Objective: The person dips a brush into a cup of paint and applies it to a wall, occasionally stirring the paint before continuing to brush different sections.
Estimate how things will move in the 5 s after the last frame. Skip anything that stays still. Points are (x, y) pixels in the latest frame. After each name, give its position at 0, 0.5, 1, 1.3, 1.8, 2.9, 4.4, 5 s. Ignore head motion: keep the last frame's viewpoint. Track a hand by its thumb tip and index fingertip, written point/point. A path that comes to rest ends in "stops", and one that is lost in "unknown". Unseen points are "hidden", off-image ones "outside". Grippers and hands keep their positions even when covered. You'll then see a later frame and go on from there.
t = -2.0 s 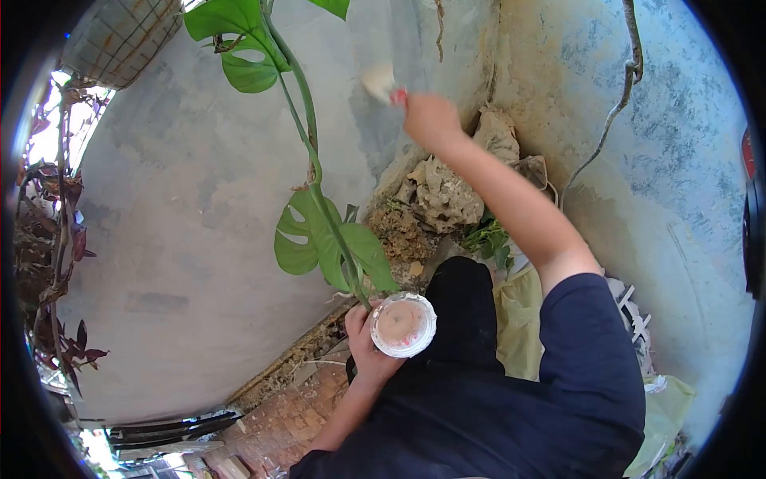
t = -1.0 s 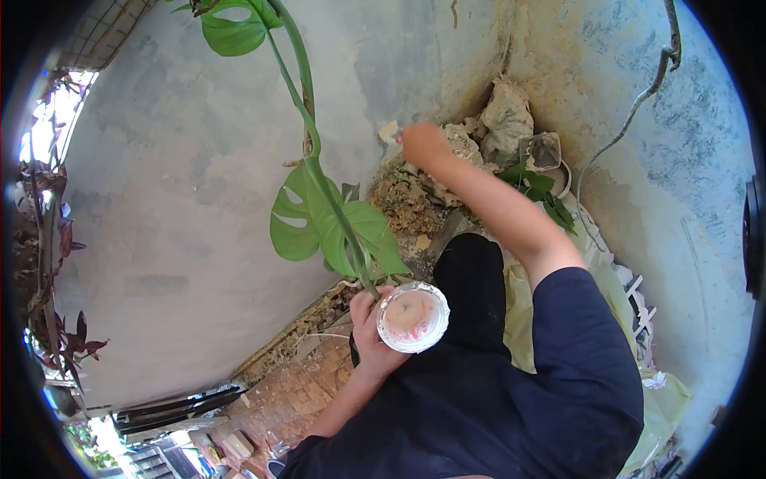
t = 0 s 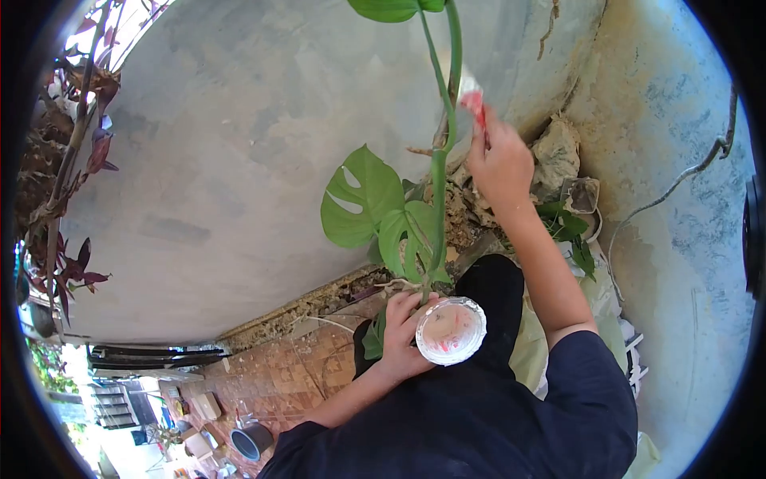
red-handled paintbrush: (473, 99) (453, 189) (462, 99) (458, 171) (562, 259) (450, 332) (463, 181) (424, 199)
plastic paint cup: (450, 331) (456, 335) (447, 340) (442, 340) (455, 319) (440, 332) (425, 337) (426, 349)
green monstera vine: (439, 158) (467, 149) (428, 152) (357, 135) (440, 199) (439, 251) (323, 148) (287, 151)
left hand: (452, 338)/(442, 303) (455, 343)/(448, 306) (450, 345)/(441, 310) (449, 346)/(436, 310) (455, 326)/(445, 293) (457, 334)/(453, 303) (431, 342)/(412, 303) (435, 353)/(419, 318)
right hand: (479, 130)/(480, 114) (459, 198)/(464, 197) (463, 133)/(468, 115) (464, 188)/(466, 181) (593, 273)/(588, 252) (482, 342)/(480, 341) (478, 201)/(474, 193) (429, 217)/(433, 203)

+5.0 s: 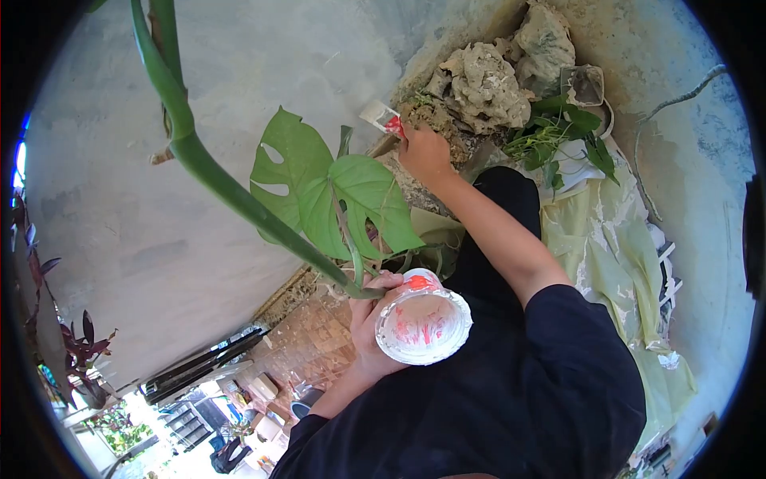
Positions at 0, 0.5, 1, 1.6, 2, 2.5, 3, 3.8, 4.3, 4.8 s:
red-handled paintbrush: (393, 123) (343, 46) (351, 71) (382, 102) (341, 37) (337, 9) (374, 97) (397, 56) (572, 186) (547, 260)
plastic paint cup: (423, 321) (424, 320) (425, 322) (426, 318) (425, 315) (429, 319) (434, 321) (433, 321) (426, 295) (408, 296)
green monstera vine: (186, 146) (167, 145) (160, 156) (204, 142) (237, 143) (277, 116) (366, 67) (490, 16) (461, 31) (418, 48)
left hand: (436, 321)/(406, 285) (440, 318)/(412, 281) (439, 318)/(410, 283) (442, 317)/(413, 281) (440, 315)/(412, 278) (445, 321)/(420, 286) (444, 327)/(417, 292) (434, 329)/(418, 284) (424, 324)/(425, 259) (402, 320)/(395, 267)
right hand: (405, 142)/(405, 125) (365, 78)/(360, 56) (369, 92)/(368, 73) (392, 118)/(394, 120) (368, 70)/(365, 42) (364, 29)/(371, 31) (389, 116)/(391, 106) (419, 80)/(417, 56) (565, 211)/(580, 198) (543, 281)/(552, 275)

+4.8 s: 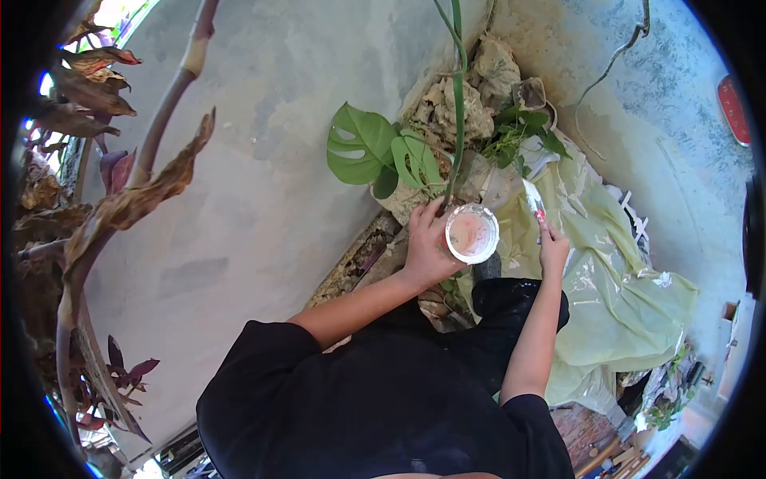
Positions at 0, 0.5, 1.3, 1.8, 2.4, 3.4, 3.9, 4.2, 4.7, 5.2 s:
red-handled paintbrush: (539, 212) (541, 229) (544, 243) (541, 237) (538, 237) (541, 242) (483, 177) (407, 95) (402, 100) (411, 126)
plastic paint cup: (472, 234) (489, 241) (479, 200) (463, 185) (467, 185) (514, 224) (483, 271) (469, 276) stops
green monstera vine: (458, 81) (492, 81) (466, 72) (431, 69) (450, 69) (515, 71) (477, 93) (454, 108) (471, 103) (467, 98)
left hand: (469, 257)/(461, 213) (489, 265)/(484, 215) (480, 223)/(472, 181) (469, 209)/(452, 170) (472, 211)/(458, 165) (511, 249)/(513, 198) (482, 286)/(484, 240) (469, 285)/(469, 243) stops
right hand: (542, 225)/(545, 222) (544, 239)/(547, 237) (547, 251)/(552, 250) (544, 247)/(547, 246) (542, 245)/(546, 244) (543, 249)/(547, 249) (485, 183)/(486, 178) (417, 112)/(414, 110) (407, 102)/(420, 109) (413, 130)/(423, 134)

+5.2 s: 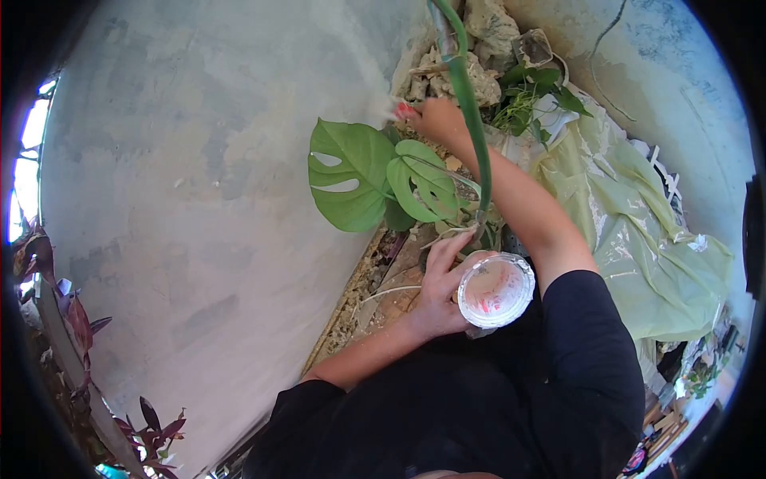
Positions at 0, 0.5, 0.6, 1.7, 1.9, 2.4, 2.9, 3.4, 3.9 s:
red-handled paintbrush: (403, 110) (546, 174) (565, 185) (579, 183) (565, 203) (539, 205) (550, 195) (576, 160) (599, 168)
plastic paint cup: (494, 291) (498, 269) (504, 261) (525, 243) (522, 245) (521, 249) (533, 253) (537, 282) (531, 286)
green monstera vine: (457, 69) (470, 50) (474, 45) (503, 65) (494, 46) (492, 41) (510, 40) (539, 135) (505, 57)
left hand: (496, 300)/(493, 254) (494, 291)/(495, 238) (500, 285)/(499, 231) (518, 283)/(510, 228) (527, 280)/(518, 228) (528, 285)/(519, 230) (533, 293)/(527, 235) (534, 320)/(532, 265) (526, 323)/(526, 252)
right hand: (406, 115)/(420, 117) (555, 187)/(552, 201) (570, 200)/(563, 212) (500, 167)/(498, 156) (420, 199)/(421, 185) (375, 221)/(379, 209) (396, 205)/(399, 198) (513, 154)/(512, 153) (577, 175)/(580, 192)

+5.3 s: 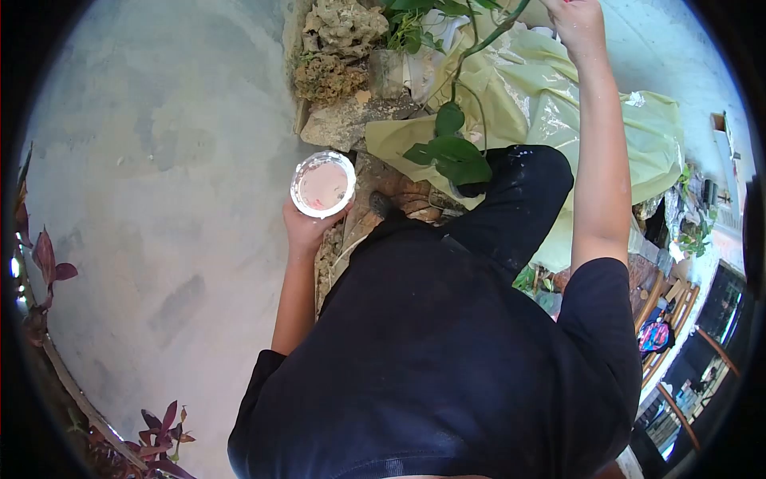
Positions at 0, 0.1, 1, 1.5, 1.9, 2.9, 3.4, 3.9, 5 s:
red-handled paintbrush: outside outside outside outside outside outside outside (554, 11) outside
plastic paint cup: (323, 184) (322, 180) (316, 195) (321, 185) (334, 164) (351, 148) (368, 129) (370, 131) (363, 142)
green monstera vine: (503, 26) (512, 21) outside outside outside outside outside outside outside
left hand: (351, 205)/(323, 173) (348, 201)/(322, 169) (344, 212)/(316, 185) (350, 202)/(326, 176) (357, 187)/(332, 156) (379, 168)/(352, 135) (395, 148)/(368, 119) (396, 153)/(367, 117) (386, 163)/(362, 130)
right hand: outside outside outside outside outside outside outside (541, 3)/(553, 6) outside

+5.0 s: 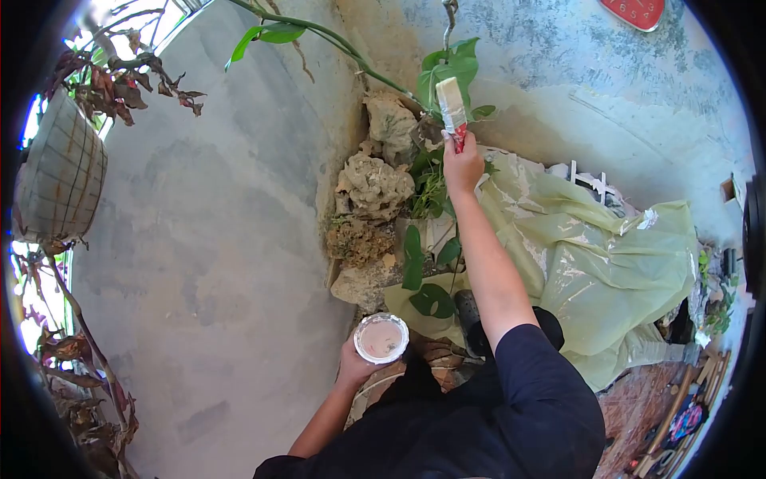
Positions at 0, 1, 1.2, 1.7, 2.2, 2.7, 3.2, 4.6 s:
red-handled paintbrush: (457, 128) (393, 158) (385, 161) (363, 172) (359, 177) (362, 177) (406, 208) (445, 364)
plastic paint cup: (381, 338) (362, 350) (360, 351) (353, 356) (355, 354) (358, 352) (354, 352) (295, 403)
green monstera vine: (401, 91) (327, 148) (318, 157) (301, 173) (298, 174) (294, 178) (307, 187) (307, 187)
left hand: (398, 358)/(381, 325) (380, 369)/(362, 337) (379, 370)/(360, 339) (372, 371)/(353, 346) (375, 370)/(355, 345) (377, 368)/(357, 342) (374, 368)/(353, 342) (314, 415)/(294, 395)
right hand: (448, 137)/(458, 135) (384, 169)/(393, 162) (375, 174)/(383, 166) (353, 188)/(361, 177) (349, 190)/(357, 178) (345, 195)/(357, 180) (387, 218)/(399, 211) (428, 377)/(434, 372)

